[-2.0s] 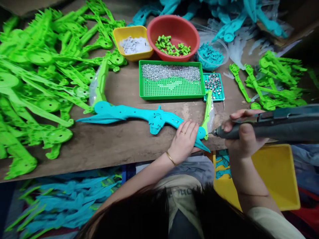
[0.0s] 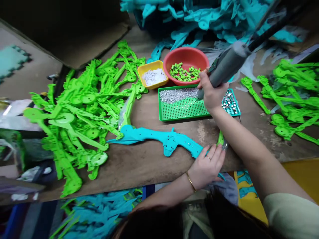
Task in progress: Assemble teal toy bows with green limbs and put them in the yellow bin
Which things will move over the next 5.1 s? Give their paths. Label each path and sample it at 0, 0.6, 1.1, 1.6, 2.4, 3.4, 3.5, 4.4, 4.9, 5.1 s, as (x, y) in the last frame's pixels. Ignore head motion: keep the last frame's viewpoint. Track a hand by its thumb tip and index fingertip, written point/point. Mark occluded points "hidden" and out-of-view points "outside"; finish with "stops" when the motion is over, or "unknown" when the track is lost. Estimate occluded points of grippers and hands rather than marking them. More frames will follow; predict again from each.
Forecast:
teal toy bow with green limbs: (171, 140) (171, 139) (171, 139) (163, 145) (162, 144) (165, 142) (163, 143) (171, 145) (217, 154) (230, 155)
grey electric screwdriver: (224, 66) (305, 135) (280, 129) (228, 62) (217, 73) (269, 101) (267, 100) (271, 68) stops
left hand: (223, 178)/(224, 151) (225, 174)/(220, 152) (234, 185)/(221, 152) (216, 163)/(218, 149) (217, 165)/(218, 147) (216, 162)/(217, 145) (216, 162)/(217, 144) (167, 155)/(165, 144) (217, 159)/(219, 147) (228, 159)/(228, 147)
right hand: (203, 70)/(205, 73) (257, 131)/(261, 126) (234, 130)/(239, 124) (204, 68)/(206, 70) (198, 76)/(198, 72) (238, 108)/(238, 103) (239, 106)/(237, 103) (227, 213)/(226, 187) outside (311, 179)/outside

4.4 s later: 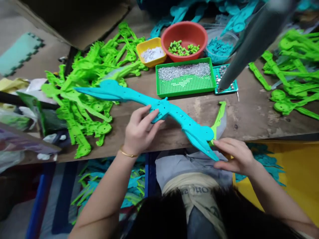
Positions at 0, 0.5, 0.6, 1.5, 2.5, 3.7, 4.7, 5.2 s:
teal toy bow with green limbs: (162, 108) (197, 100) (210, 103) (202, 111) (201, 113) (204, 116) (219, 117) (226, 110)
left hand: (160, 122)/(158, 110) (200, 113)/(201, 97) (210, 112)/(210, 99) (212, 122)/(211, 103) (210, 119)/(209, 105) (206, 132)/(207, 101) (138, 140)/(138, 130) (153, 133)/(146, 127)
right hand: (213, 170)/(211, 144) (297, 131)/(304, 120) (289, 126)/(298, 108) (212, 111)/(212, 109) (217, 114)/(211, 106) (216, 113)/(218, 114) (151, 135)/(142, 133) (144, 140)/(136, 122)

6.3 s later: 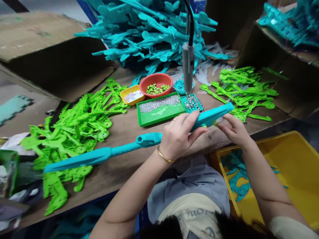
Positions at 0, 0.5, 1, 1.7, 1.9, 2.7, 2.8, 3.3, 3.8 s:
teal toy bow with green limbs: (146, 139) (129, 123) (120, 127) (155, 138) (161, 140) (183, 139) (186, 139) (185, 140) (181, 140)
left hand: (206, 130)/(200, 111) (191, 124)/(188, 111) (179, 133)/(184, 126) (165, 141)/(162, 134) (175, 140)/(171, 136) (126, 162)/(122, 158) (128, 163)/(124, 158) (133, 167)/(129, 157) (123, 166)/(121, 161)
right hand: (214, 126)/(212, 115) (213, 130)/(203, 121) (213, 154)/(213, 138) (234, 127)/(237, 118) unknown

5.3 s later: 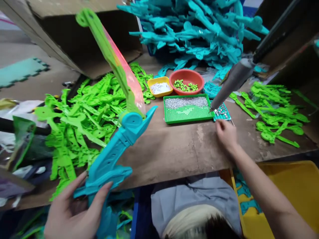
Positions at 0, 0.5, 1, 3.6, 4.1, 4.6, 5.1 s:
teal bow half shell: hidden hidden hidden (265, 188) (265, 188) (265, 188) (300, 198)
right hand: (216, 121)/(214, 119) (159, 88)/(159, 88) (155, 85)/(157, 85) (275, 170)/(277, 170) (239, 172)/(241, 170) (241, 178)/(243, 175) (260, 181)/(256, 174)

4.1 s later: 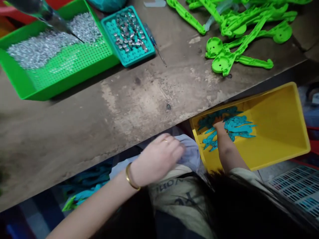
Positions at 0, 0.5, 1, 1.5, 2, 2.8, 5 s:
teal bow half shell: (233, 130) (233, 130) (260, 134) (249, 142) (238, 149) (222, 164) (96, 133)
left hand: (183, 154)/(183, 155) (161, 153)/(151, 160) (156, 162)/(162, 156) (150, 164)/(155, 163) (151, 163)/(157, 162) (213, 132)/(211, 128) unknown
right hand: (213, 121)/(216, 119) (214, 126)/(216, 123) (223, 129)/(222, 122) unknown

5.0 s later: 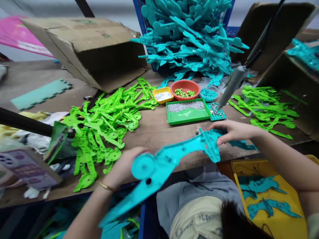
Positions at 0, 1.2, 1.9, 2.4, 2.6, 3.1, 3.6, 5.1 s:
teal bow half shell: (208, 142) (198, 145) stops
thin wire harness with LEDs: hidden (178, 125) (180, 129) (180, 133) (179, 137) (192, 124) (216, 128) (206, 138)
right hand: (215, 142)/(205, 131) (211, 118)/(210, 116) (215, 122)/(217, 120) (214, 125)/(216, 123) (213, 127)/(213, 124) (220, 122)/(224, 118) (237, 121)/(234, 117) (210, 140)/(211, 143)

